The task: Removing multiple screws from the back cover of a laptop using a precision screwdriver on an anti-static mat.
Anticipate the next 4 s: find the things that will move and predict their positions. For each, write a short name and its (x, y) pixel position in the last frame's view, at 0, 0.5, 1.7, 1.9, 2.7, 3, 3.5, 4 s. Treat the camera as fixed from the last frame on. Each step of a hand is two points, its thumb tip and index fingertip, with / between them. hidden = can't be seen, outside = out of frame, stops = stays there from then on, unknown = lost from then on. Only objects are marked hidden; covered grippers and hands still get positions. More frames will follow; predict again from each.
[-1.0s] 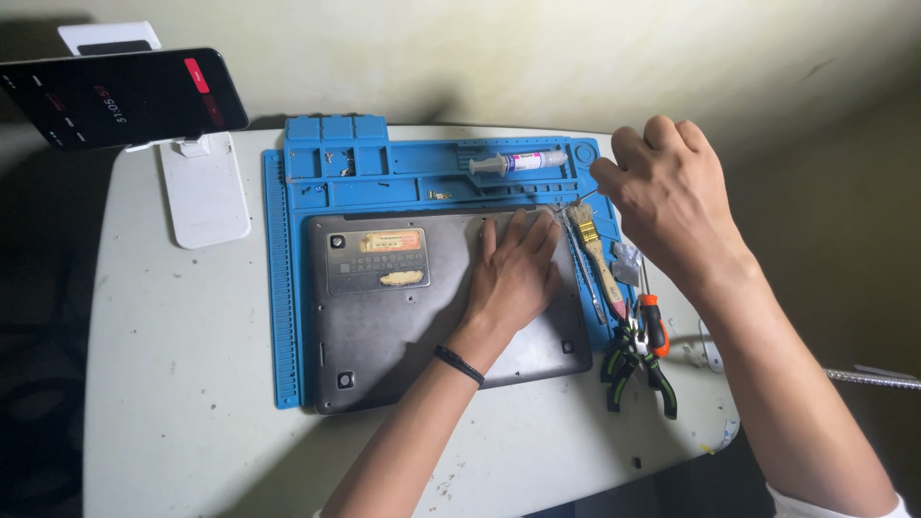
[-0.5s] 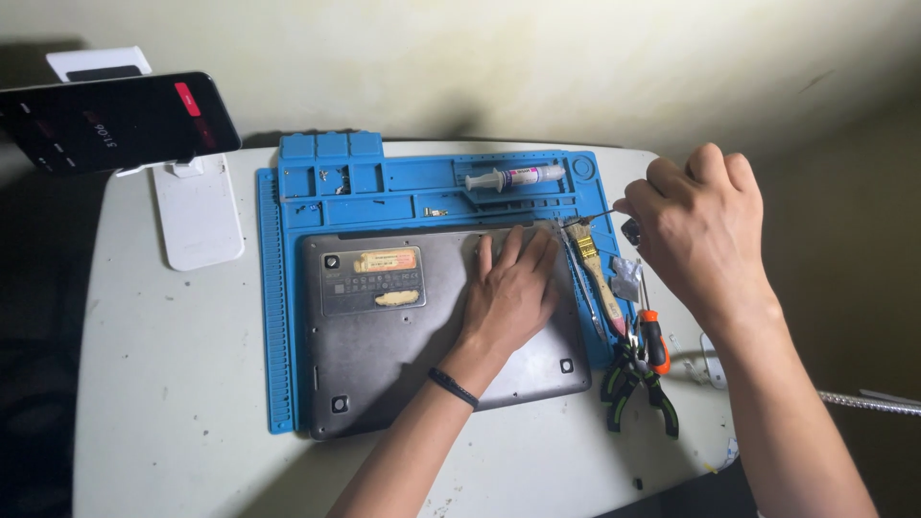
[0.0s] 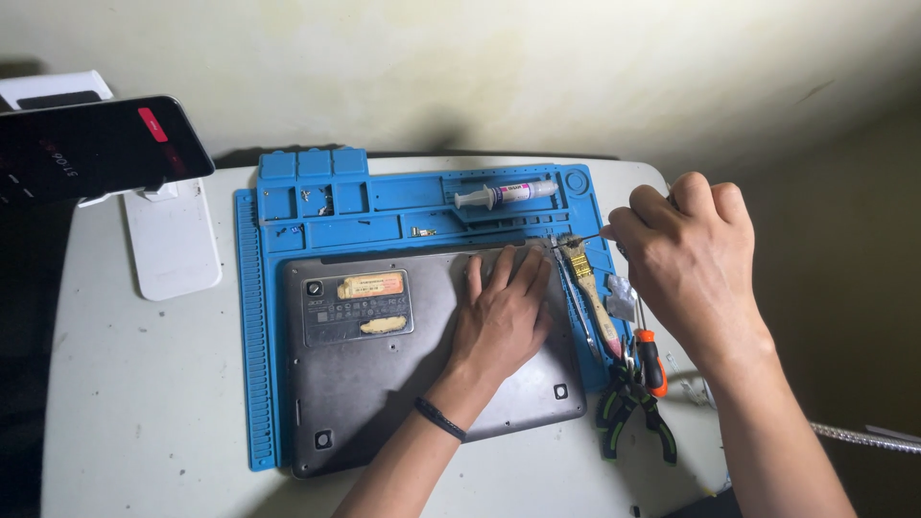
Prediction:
black-handled precision screwdriver: (609, 232) (616, 227) (641, 302) (650, 309) (653, 307) (651, 307) (654, 266) (627, 243)
left hand: (543, 305)/(545, 262) (543, 305)/(546, 262) (520, 278)/(526, 268) (525, 282)/(530, 270) (543, 297)/(546, 269) (536, 289)/(541, 274) (544, 294)/(544, 254) (539, 296)/(542, 254)
right hand: (607, 214)/(645, 247) (630, 207)/(652, 241) (679, 294)/(660, 309) (688, 300)/(669, 309) (688, 301)/(668, 314) (685, 303)/(665, 318) (670, 251)/(679, 275) (675, 229)/(637, 248)

